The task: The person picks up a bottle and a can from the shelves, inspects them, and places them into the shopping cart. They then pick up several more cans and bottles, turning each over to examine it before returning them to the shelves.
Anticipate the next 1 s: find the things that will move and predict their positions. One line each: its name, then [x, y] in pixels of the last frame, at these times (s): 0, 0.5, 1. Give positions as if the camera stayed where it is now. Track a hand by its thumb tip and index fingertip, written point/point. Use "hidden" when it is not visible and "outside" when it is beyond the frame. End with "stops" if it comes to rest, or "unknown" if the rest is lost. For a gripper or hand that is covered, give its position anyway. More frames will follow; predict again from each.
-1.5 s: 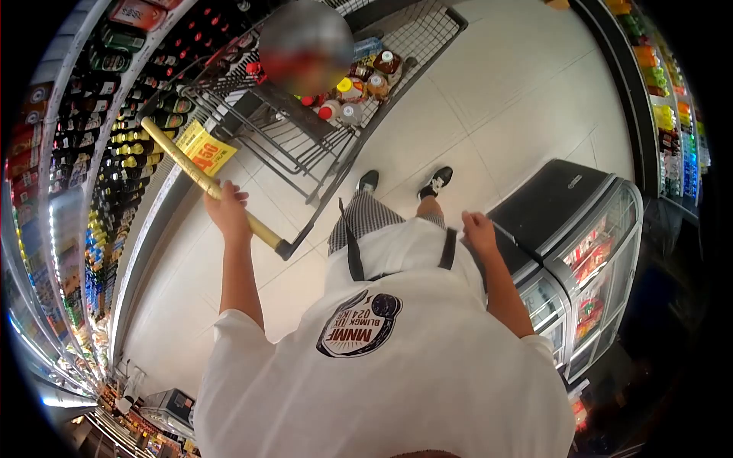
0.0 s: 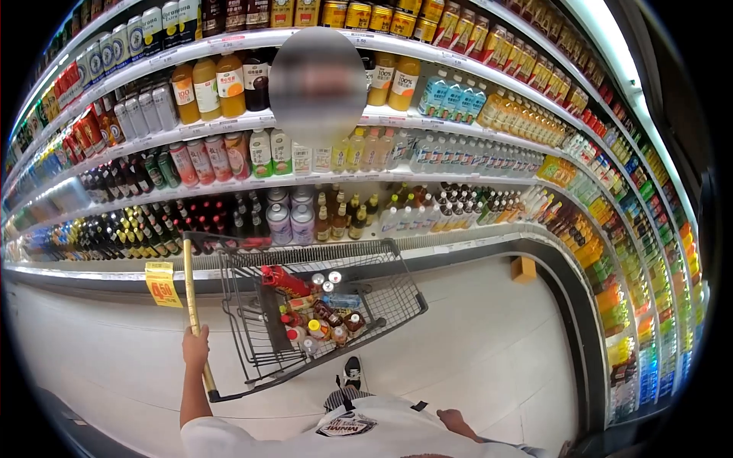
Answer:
right hand: [435, 412]/[438, 418] [429, 331]/[429, 336] [439, 332]/[442, 338]

